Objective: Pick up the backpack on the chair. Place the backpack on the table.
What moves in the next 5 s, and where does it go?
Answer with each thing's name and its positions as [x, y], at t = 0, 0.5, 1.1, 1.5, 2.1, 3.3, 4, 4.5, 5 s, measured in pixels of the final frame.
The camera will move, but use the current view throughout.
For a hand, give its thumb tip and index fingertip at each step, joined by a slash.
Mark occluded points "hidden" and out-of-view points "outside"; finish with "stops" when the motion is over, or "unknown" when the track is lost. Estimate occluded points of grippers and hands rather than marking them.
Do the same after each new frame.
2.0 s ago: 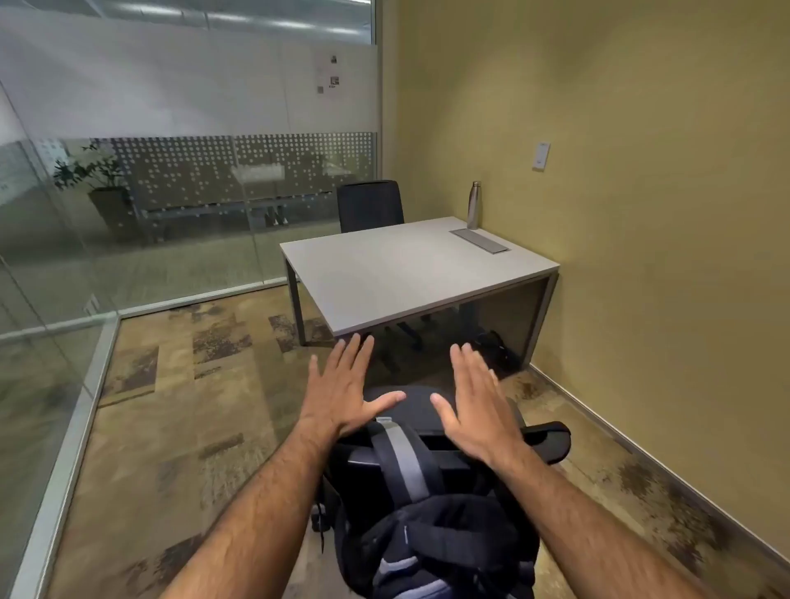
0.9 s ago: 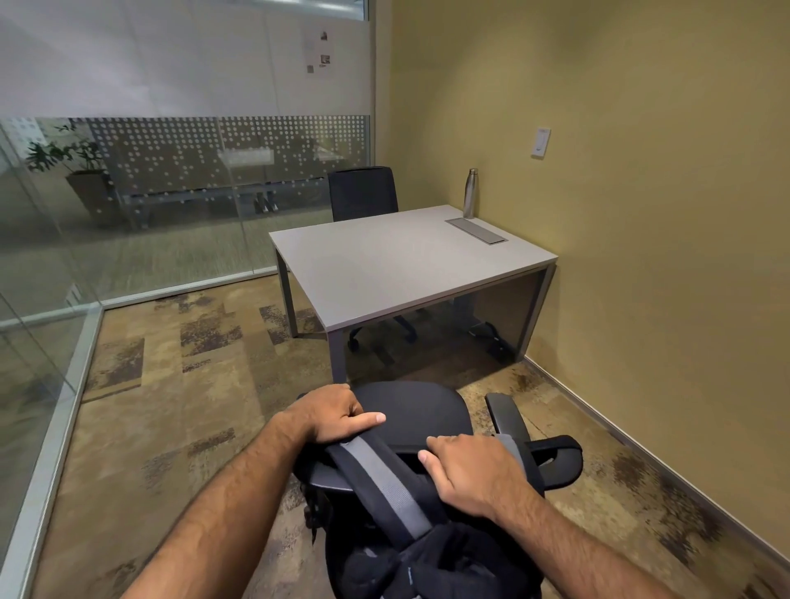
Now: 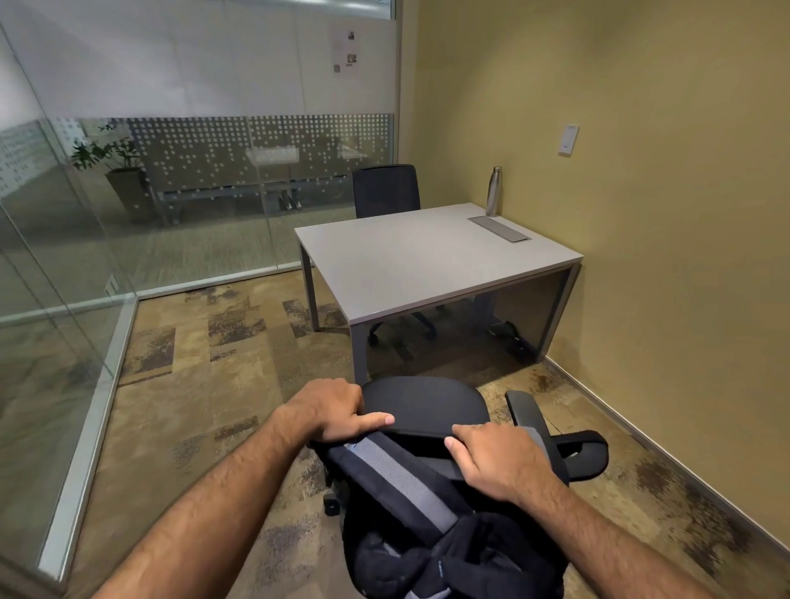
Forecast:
black backpack with grey stripes: [451, 543] [464, 562] [510, 568] [551, 568] [674, 567] outside outside outside outside
left hand: [394, 416]/[336, 421] [399, 463]/[349, 465] [497, 504]/[439, 486] [551, 522]/[487, 492] [676, 595]/[617, 554] outside outside outside outside
right hand: [448, 436]/[465, 449] [476, 428]/[519, 401] [540, 428]/[573, 440] [614, 453]/[624, 465] [650, 460]/[691, 472] outside outside outside outside

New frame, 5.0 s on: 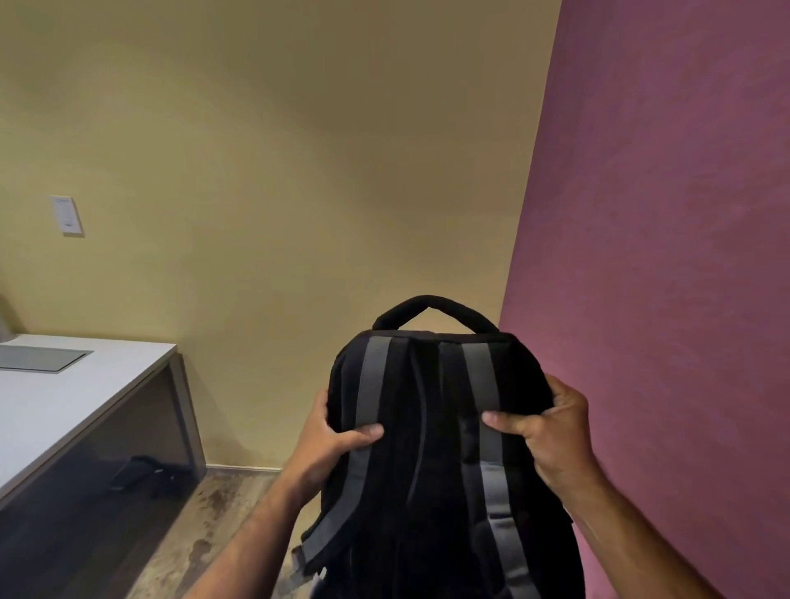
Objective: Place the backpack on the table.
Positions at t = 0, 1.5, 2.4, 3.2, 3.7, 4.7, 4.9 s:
black backpack with grey stripes: [438, 482] [213, 300] [88, 283] [64, 294] [70, 302] [76, 304] [76, 304]
left hand: [387, 441]/[357, 387] [174, 263]/[144, 250] [43, 243]/[13, 234] [32, 256]/[11, 241] [42, 263]/[23, 250] [89, 274]/[46, 264] [104, 290]/[57, 280]
right hand: [481, 422]/[499, 378] [222, 250]/[230, 237] [100, 232]/[112, 225] [75, 260]/[94, 252] [83, 266]/[101, 259] [103, 273]/[111, 247] [113, 287]/[118, 261]

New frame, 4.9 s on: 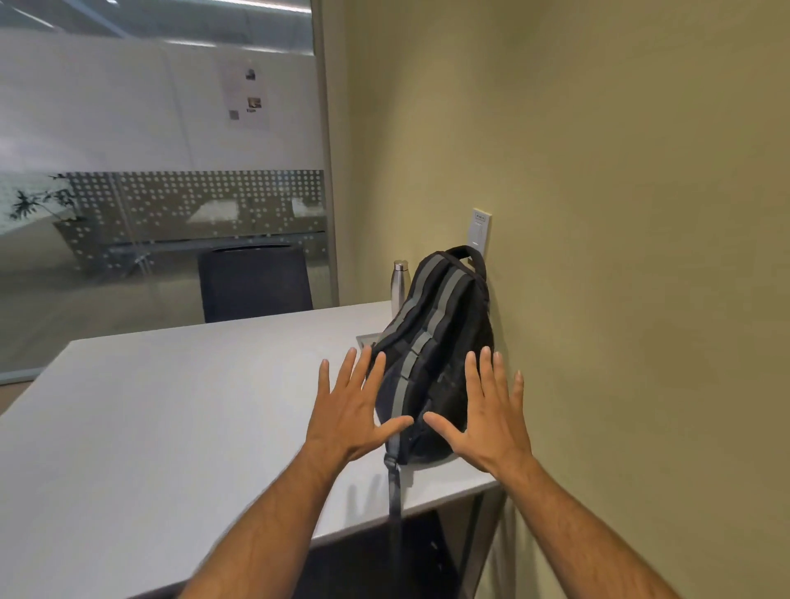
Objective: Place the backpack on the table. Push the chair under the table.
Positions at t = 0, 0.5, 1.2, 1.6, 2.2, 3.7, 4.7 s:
left hand: [408, 416]/[378, 358] outside/[275, 496] outside unknown
right hand: [424, 416]/[469, 356] [327, 584]/[401, 481] outside unknown

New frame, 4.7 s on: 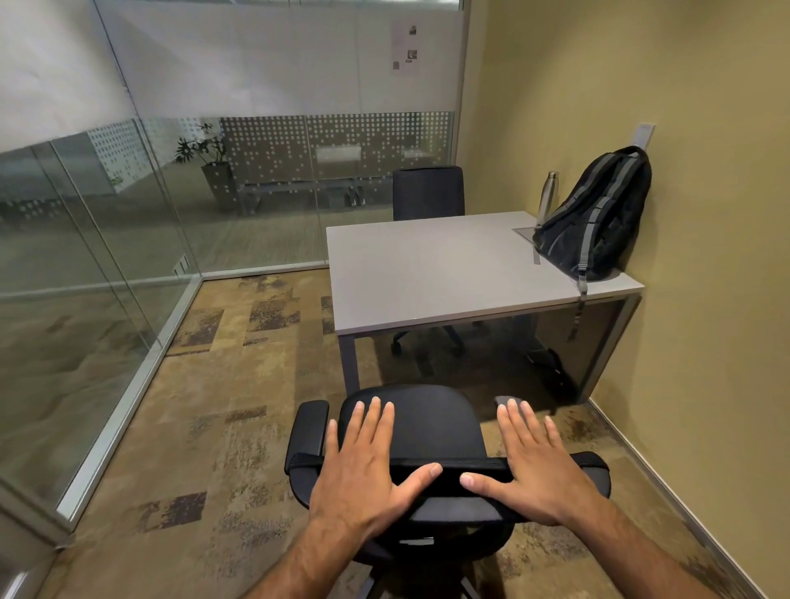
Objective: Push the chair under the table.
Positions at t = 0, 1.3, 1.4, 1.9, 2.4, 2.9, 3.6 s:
black office chair with armrests: [432, 472] [516, 412] [516, 404] [512, 386] [498, 365] [491, 352] [487, 343]
left hand: [435, 460]/[386, 393] [597, 349]/[528, 313] [593, 338]/[527, 306] [576, 301]/[520, 279] [566, 277]/[515, 259] [554, 260]/[506, 247] [537, 248]/[493, 237]
right hand: [466, 474]/[498, 401] [619, 354]/[610, 308] [614, 343]/[606, 300] [590, 304]/[586, 271] [580, 277]/[574, 249] [569, 259]/[562, 238] [546, 247]/[546, 228]

